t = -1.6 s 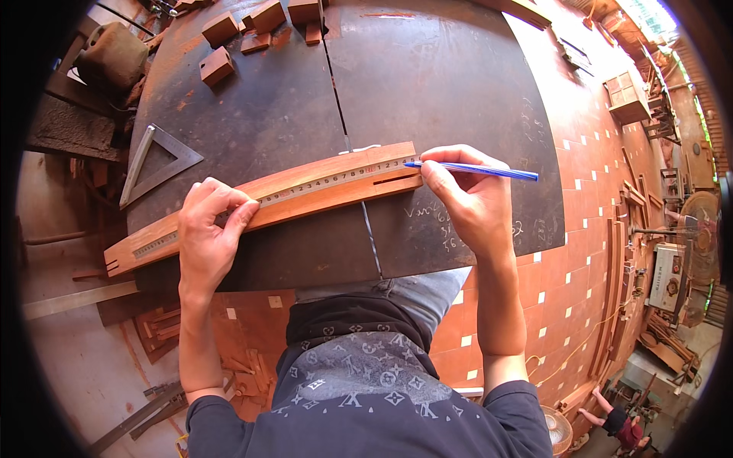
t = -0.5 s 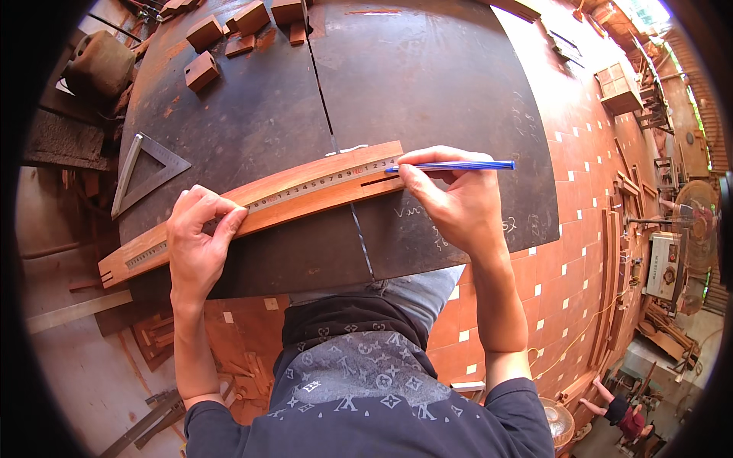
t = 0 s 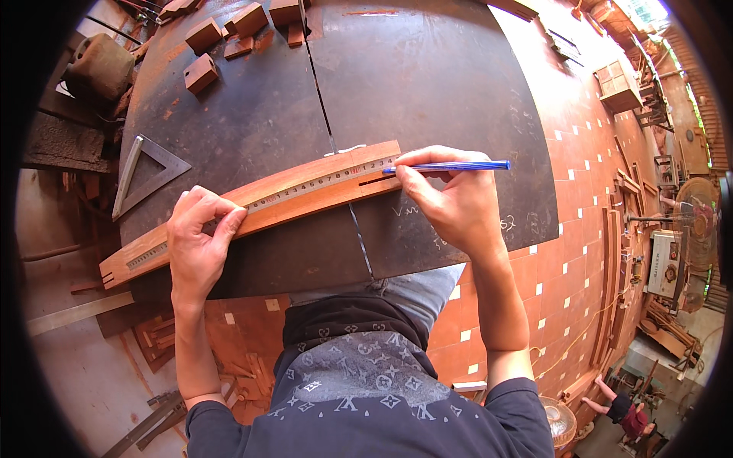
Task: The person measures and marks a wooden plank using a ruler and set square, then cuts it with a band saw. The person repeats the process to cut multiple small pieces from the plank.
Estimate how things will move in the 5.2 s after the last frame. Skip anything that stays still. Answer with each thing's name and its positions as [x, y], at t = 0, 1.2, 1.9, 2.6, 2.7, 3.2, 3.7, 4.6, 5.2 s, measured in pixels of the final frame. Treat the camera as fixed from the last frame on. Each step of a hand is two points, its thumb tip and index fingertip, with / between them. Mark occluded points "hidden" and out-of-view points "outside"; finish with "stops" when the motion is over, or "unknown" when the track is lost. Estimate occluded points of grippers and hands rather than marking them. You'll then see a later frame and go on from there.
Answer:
long slotted wooden plank: [254, 204] [245, 207] [245, 207] [245, 207] [245, 207] [245, 207] [245, 207] [245, 207] [351, 165]
steel ruler: [261, 203] [174, 109] [171, 117] stops
blue pen: [447, 167] [249, 140] [454, 170] [482, 188] [482, 177] [435, 179] [432, 177] [435, 170] [537, 135]
metal triangular set square: [147, 174] [160, 171] [247, 188] [340, 205] [340, 206] [341, 205] [342, 204] [304, 198] [326, 209]
left hand: [238, 209]/[230, 216] [147, 152]/[132, 141] [228, 138]/[234, 120] [336, 153]/[335, 129] [336, 153]/[334, 127] [335, 153]/[335, 129] [335, 153]/[335, 128] [293, 148]/[296, 127] [292, 149]/[298, 144]
right hand: [400, 166]/[399, 161] [241, 137]/[245, 135] [408, 132]/[406, 121] [450, 150]/[442, 132] [450, 144]/[433, 135] [395, 167]/[395, 165] [394, 171]/[394, 170] [395, 153]/[401, 117] [529, 157]/[521, 115]

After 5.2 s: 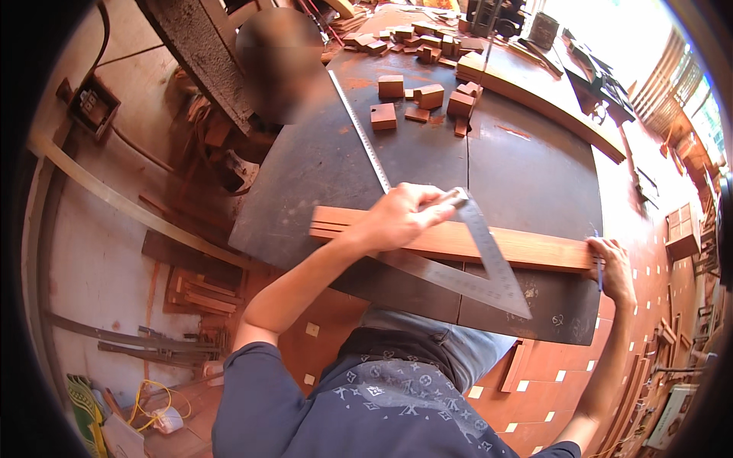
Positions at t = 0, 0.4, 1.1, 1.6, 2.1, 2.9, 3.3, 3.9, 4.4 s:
blue pen: [598, 261] [567, 247] [478, 211] [469, 218] [464, 215] [393, 185] [383, 189] [385, 188] [415, 135]
metal triangular set square: [458, 258] [550, 281] [411, 241] [392, 246] [390, 245] [380, 244] [381, 245] [382, 247] [364, 231]
left hand: [452, 210]/[450, 209] [535, 234]/[535, 235] [369, 247]/[394, 263] [392, 247]/[404, 255] stops
right hand: [587, 277]/[591, 243] [557, 247]/[559, 222] [445, 211]/[447, 196] [430, 217]/[433, 200] [427, 217]/[430, 200] [371, 216]/[385, 209] [363, 222]/[380, 212] [366, 216]/[381, 208] [364, 159]/[378, 160]

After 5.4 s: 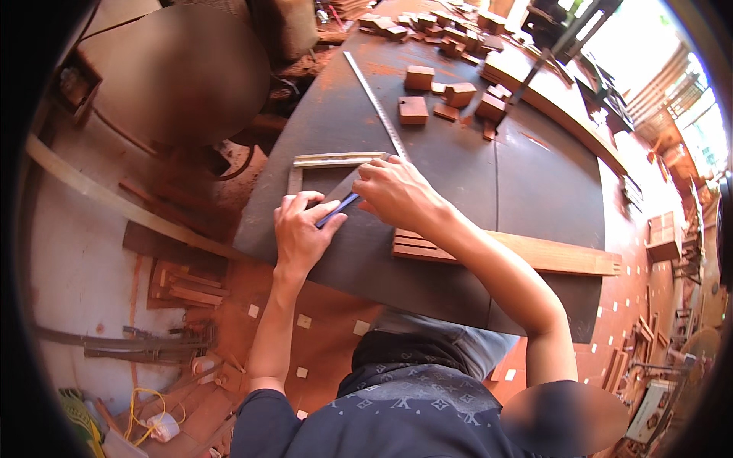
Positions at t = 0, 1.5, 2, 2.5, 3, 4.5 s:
long slotted wooden plank: [515, 252] [548, 217] [547, 219] [547, 220] [548, 217] [558, 163]
blue pen: [339, 207] hidden hidden [374, 185] stops
notched wooden block: [459, 94] [459, 94] [461, 88] [444, 81] [438, 71] [446, 72]
flat wooden offcut: [446, 112] [446, 112] [446, 112] [446, 112] [432, 88] [440, 86]
small narrow wooden offcut: [489, 131] [491, 130] [476, 116] [469, 96] stops
wooden block: [490, 109] [490, 109] [484, 99] [494, 91] stops
wooden block: [499, 94] [499, 94] [503, 93] [516, 88] stops
left hand: [335, 214]/[331, 201] [472, 143]/[473, 137] [462, 118]/[464, 114] [425, 119]/[431, 91] [423, 93]/[431, 68] [462, 141]/[459, 136]
right hand: [365, 203]/[367, 194] [614, 220]/[608, 224] [613, 222]/[607, 226] [612, 222]/[604, 226] [617, 226]/[609, 225] [543, 182]/[567, 152]

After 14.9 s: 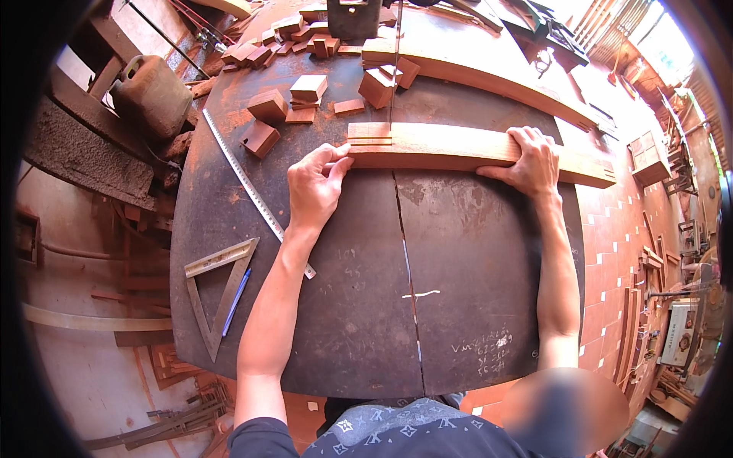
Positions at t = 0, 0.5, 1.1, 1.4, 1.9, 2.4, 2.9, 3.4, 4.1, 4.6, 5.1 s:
long slotted wooden plank: [476, 148] [476, 146] [476, 145] [475, 144] [478, 150] [478, 145] [478, 143] [481, 145] [493, 142] stops
left hand: [346, 157]/[346, 153] [350, 157]/[345, 150] [347, 153]/[347, 148] [345, 151]/[346, 147] [345, 159]/[345, 156] [346, 152]/[346, 150] [347, 151]/[346, 148] [352, 154]/[349, 150] [367, 148]/[365, 143] stops

